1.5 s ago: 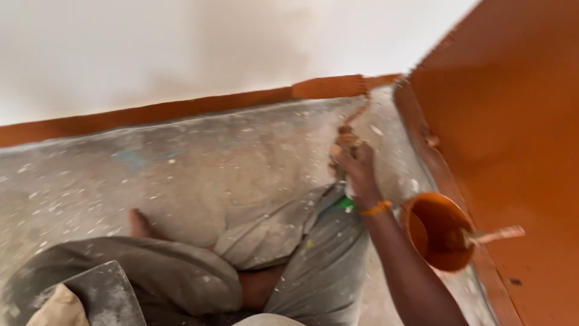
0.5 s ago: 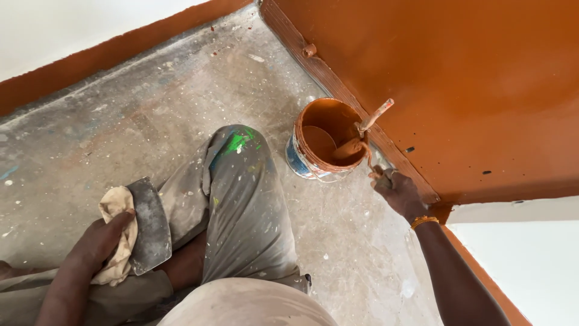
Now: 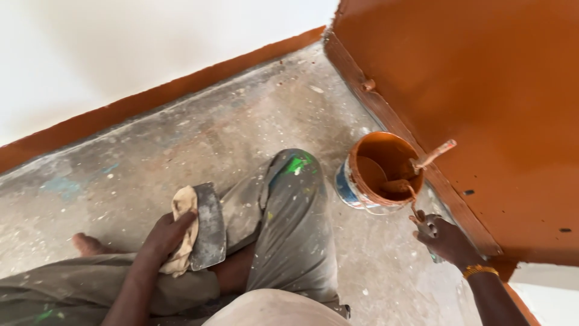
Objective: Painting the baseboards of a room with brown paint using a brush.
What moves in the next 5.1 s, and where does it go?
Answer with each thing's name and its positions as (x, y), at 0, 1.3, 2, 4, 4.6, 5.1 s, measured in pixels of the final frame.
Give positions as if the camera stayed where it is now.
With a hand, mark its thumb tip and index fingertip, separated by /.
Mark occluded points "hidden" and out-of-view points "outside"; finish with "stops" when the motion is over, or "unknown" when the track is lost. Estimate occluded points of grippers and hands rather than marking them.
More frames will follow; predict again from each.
small paint roller: (412, 195) hidden (414, 181) stops
wooden-handled paintbrush: (431, 157) (431, 157) (431, 157) (431, 157) (431, 157) (429, 143)
flat metal scraper: (208, 226) hidden (115, 172) (182, 197) (140, 133) (119, 132)
beige cloth rag: (183, 228) hidden (36, 193) (307, 56) (191, 128) (179, 135)
left hand: (192, 213)/(190, 225) outside (36, 189)/(97, 181) (182, 213)/(179, 210) (176, 153)/(138, 132) (150, 153)/(125, 133)
right hand: (414, 233)/(425, 224) outside (77, 203)/(60, 192) (313, 68)/(314, 59) (201, 127)/(203, 123) (389, 97)/(386, 99)

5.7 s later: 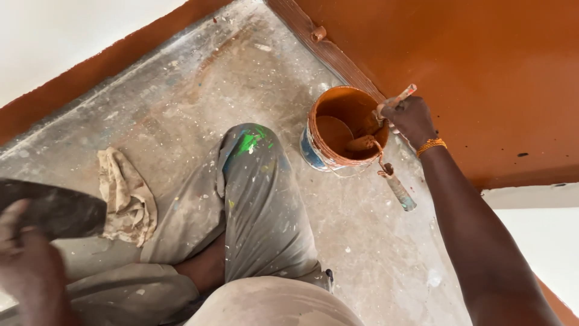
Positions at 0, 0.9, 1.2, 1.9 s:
wooden-handled paintbrush: (387, 108) (335, 105) (343, 121) (350, 130)
flat metal scraper: (52, 210) (105, 218) stops
left hand: (37, 226)/(33, 202) (108, 224)/(73, 209) (105, 214)/(69, 198) (103, 210)/(78, 196)
right hand: (380, 107)/(384, 110) (333, 109)/(337, 107) (343, 120)/(347, 123) (351, 127)/(350, 127)

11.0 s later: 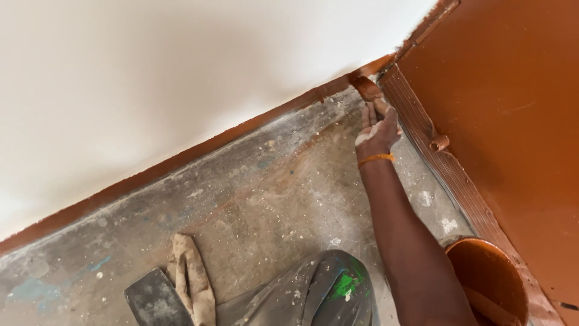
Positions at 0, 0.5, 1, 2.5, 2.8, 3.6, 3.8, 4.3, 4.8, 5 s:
wooden-handled paintbrush: (373, 96) (272, 138) (298, 121) (206, 170) (265, 132) (309, 105) (301, 107) (162, 203) (164, 198) (195, 181)
right hand: (387, 105)/(381, 103) (295, 137)/(288, 135) (316, 128)/(311, 126) (227, 190)/(211, 169) (276, 158)/(267, 130) (310, 124)/(307, 111) (305, 123)/(305, 116) (191, 222)/(167, 205) (191, 220)/(181, 203) (218, 205)/(215, 197)

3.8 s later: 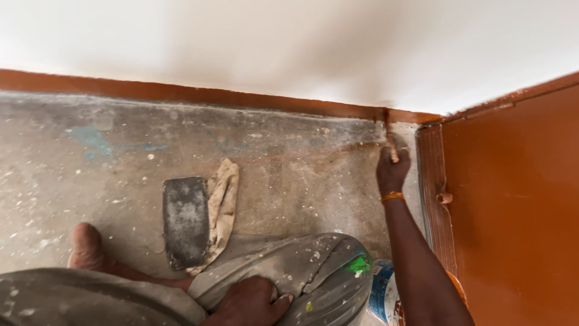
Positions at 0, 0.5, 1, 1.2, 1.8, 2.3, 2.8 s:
wooden-handled paintbrush: (389, 133) (263, 146) (263, 143) (289, 144) (559, 302) outside outside
left hand: (290, 300)/(264, 305) (291, 298)/(265, 315) (292, 302)/(271, 316) (292, 298)/(274, 300) outside (219, 293)/(219, 277) (145, 255)/(125, 249)
right hand: (384, 146)/(387, 141) (275, 173)/(269, 150) (275, 171)/(272, 154) (298, 172)/(297, 164) (571, 311)/(574, 303) outside outside

